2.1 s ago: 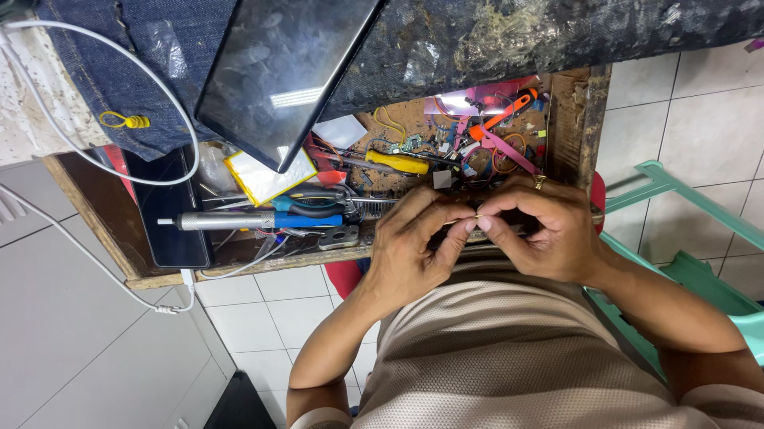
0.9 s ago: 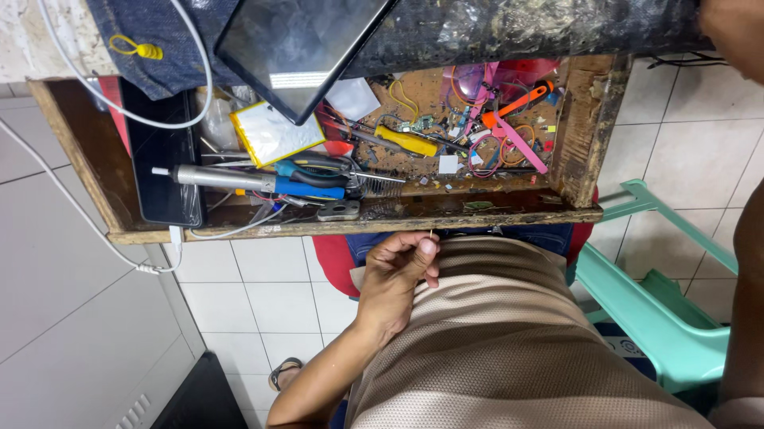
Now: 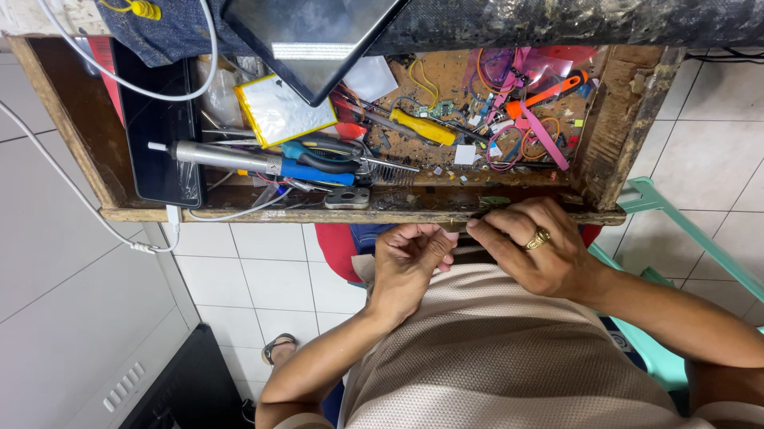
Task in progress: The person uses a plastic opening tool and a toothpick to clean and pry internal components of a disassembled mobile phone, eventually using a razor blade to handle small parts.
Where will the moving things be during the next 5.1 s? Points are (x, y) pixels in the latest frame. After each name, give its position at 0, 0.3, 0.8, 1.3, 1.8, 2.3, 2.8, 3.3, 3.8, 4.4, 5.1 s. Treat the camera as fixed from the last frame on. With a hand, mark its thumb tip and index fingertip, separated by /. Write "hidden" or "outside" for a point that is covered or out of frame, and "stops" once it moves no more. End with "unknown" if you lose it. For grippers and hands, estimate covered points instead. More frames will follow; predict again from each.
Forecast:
short toothpick piece: (451, 223) (451, 224) (448, 228) (447, 228) (446, 229) (443, 230) (440, 228) (438, 227) stops
razor blade: (463, 224) (459, 225) (457, 224) (455, 223) (452, 222) (449, 224) (451, 223) (454, 226) (447, 225) (449, 224) (439, 224)
right hand: (486, 237)/(475, 222) (487, 234)/(473, 221) (485, 235)/(472, 219) (486, 237)/(472, 217) (480, 244)/(469, 218) (475, 245)/(462, 218) (480, 241)/(466, 218) (481, 247)/(464, 219) (471, 245)/(457, 219) stops

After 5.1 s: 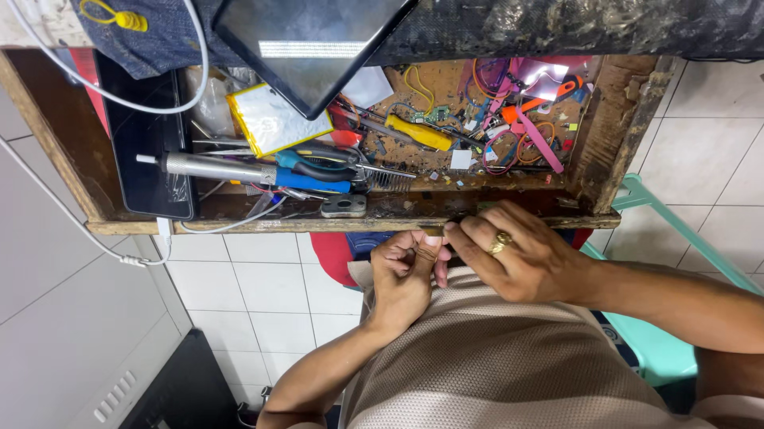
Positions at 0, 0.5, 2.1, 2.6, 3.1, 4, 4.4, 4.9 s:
pink tweezers: (540, 141) (540, 141) (540, 141) (540, 141) (540, 141) (571, 137) (587, 135) (632, 108)
left hand: (437, 235)/(448, 243) (434, 236)/(445, 245) (450, 266)/(451, 256) (504, 193)/(525, 164) outside (421, 176)/(412, 164) (418, 175)/(408, 155) (419, 173)/(410, 153)
right hand: (475, 251)/(460, 225) (473, 253)/(457, 224) (566, 150)/(551, 124) (681, 164)/(673, 132) (590, 137)/(599, 101) (570, 161)/(550, 134) (570, 160)/(548, 120) (546, 162)/(519, 132)

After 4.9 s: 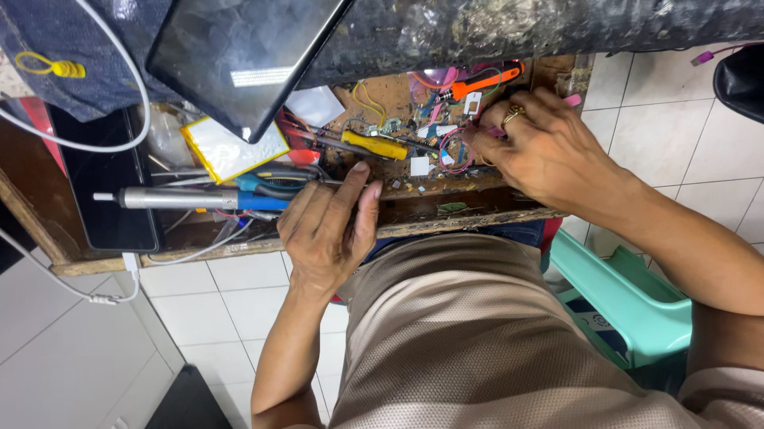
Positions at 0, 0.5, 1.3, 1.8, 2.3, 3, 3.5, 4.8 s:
disassembled black phone: (246, 50) (246, 50) (246, 50) (246, 50) outside (419, 174) (425, 167) (419, 166)
pink tweezers: (571, 101) hidden hidden hidden hidden hidden (518, 200) (508, 203)
left hand: (376, 181)/(363, 163) (376, 181)/(363, 163) (378, 183)/(362, 165) (368, 168)/(343, 153) (324, 66)/outside (471, 201)/(341, 147) (474, 191)/(354, 143) (469, 199)/(349, 146)
right hand: (500, 158)/(471, 133) (502, 165)/(476, 142) (496, 161)/(466, 135) (486, 159)/(468, 138) (505, 158)/(490, 136) (549, 159)/(543, 150) (491, 203)/(480, 178) (470, 204)/(467, 176)

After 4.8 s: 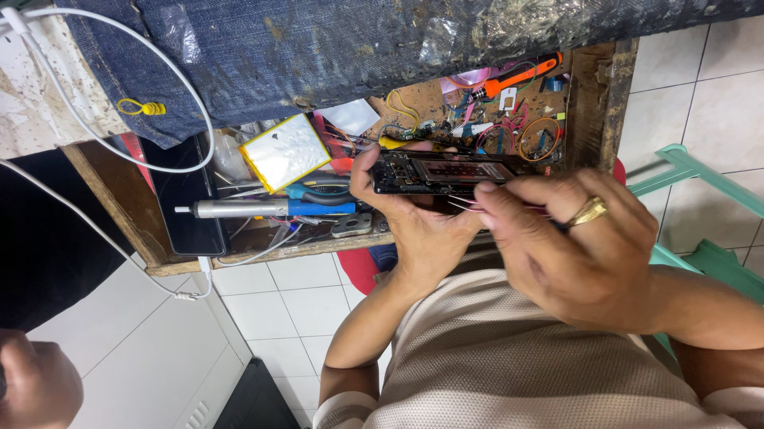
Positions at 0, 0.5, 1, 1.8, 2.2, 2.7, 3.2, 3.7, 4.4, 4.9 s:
pink tweezers: (531, 209) (628, 218) (574, 191) (568, 180) (567, 182) (567, 186) (570, 187) stops
left hand: (499, 202)/(381, 157) (512, 203)/(400, 142) (510, 196)/(403, 144) (509, 194)/(400, 148) stops
right hand: (495, 209)/(487, 184) (574, 211)/(548, 157) (518, 205)/(513, 184) (504, 203)/(500, 183) (502, 206)/(498, 183) stops

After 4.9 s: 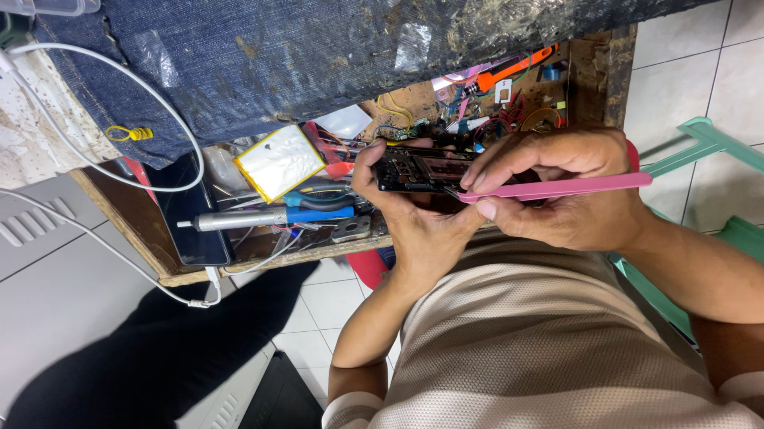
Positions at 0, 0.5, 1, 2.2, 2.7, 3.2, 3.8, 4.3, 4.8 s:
pink tweezers: (556, 188) (559, 188) (561, 190) (568, 197) stops
left hand: (498, 196)/(386, 153) (498, 196)/(389, 154) (487, 200)/(389, 157) (479, 202)/(394, 147) stops
right hand: (486, 212)/(481, 189) (486, 212)/(485, 190) (484, 210)/(486, 190) (493, 209)/(493, 192) stops

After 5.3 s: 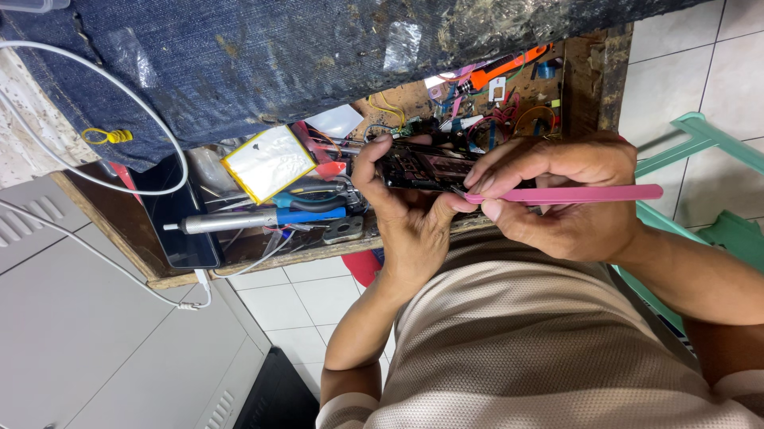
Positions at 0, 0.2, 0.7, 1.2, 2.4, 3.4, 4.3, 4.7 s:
disassembled black phone: (437, 168) (435, 169) (433, 170) (434, 169) (432, 169) (432, 172) (424, 191) (436, 150)
pink tweezers: (562, 194) (562, 196) (560, 198) (563, 197) (561, 197) (562, 200) (506, 144) (509, 98)
left hand: (469, 203)/(386, 144) (468, 203)/(384, 146) (466, 204)/(383, 144) (467, 205)/(384, 144) (466, 203)/(381, 145) (469, 207)/(381, 151) (412, 232)/(333, 152) (450, 228)/(349, 121)
right hand: (485, 202)/(487, 191) (487, 204)/(488, 192) (486, 206)/(489, 192) (486, 207)/(489, 193) (485, 207)/(488, 191) (488, 210)/(491, 195) (543, 144)/(500, 110) (540, 181)/(544, 151)

